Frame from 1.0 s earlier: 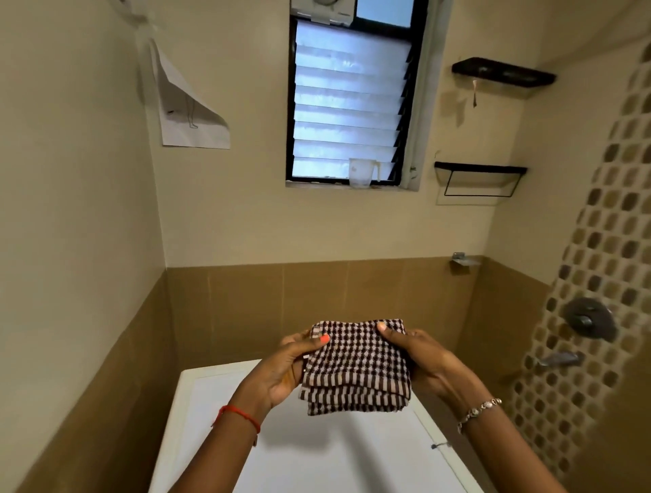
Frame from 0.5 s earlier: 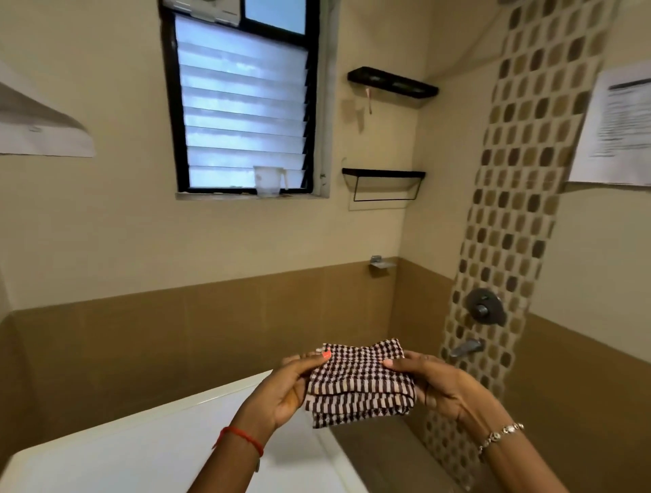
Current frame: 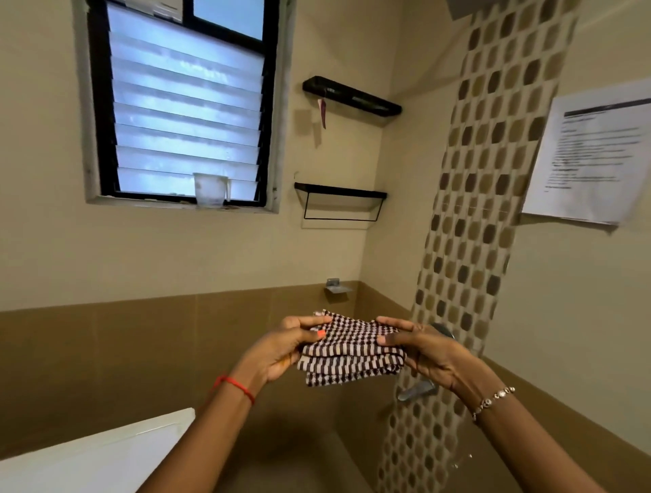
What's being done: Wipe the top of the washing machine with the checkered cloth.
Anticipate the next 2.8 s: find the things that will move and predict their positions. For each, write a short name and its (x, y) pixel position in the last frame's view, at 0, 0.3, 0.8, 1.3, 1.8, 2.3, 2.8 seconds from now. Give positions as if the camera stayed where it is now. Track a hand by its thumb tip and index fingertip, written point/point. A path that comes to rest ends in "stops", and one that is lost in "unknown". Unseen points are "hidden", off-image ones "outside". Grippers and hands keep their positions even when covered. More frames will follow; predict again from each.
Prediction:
folded checkered cloth: (351, 350) (366, 317) (344, 272) (337, 217) (332, 180) (325, 185) (327, 186)
left hand: (323, 340)/(335, 321) (344, 309)/(351, 295) (333, 268)/(333, 257) (326, 215)/(326, 204) (322, 178)/(322, 171) (313, 184)/(313, 182) (318, 182)/(313, 187)
right hand: (378, 347)/(367, 322) (390, 317)/(387, 295) (358, 269)/(359, 258) (348, 216)/(345, 210) (342, 177)/(342, 176) (334, 183)/(335, 184) (333, 186)/(342, 188)

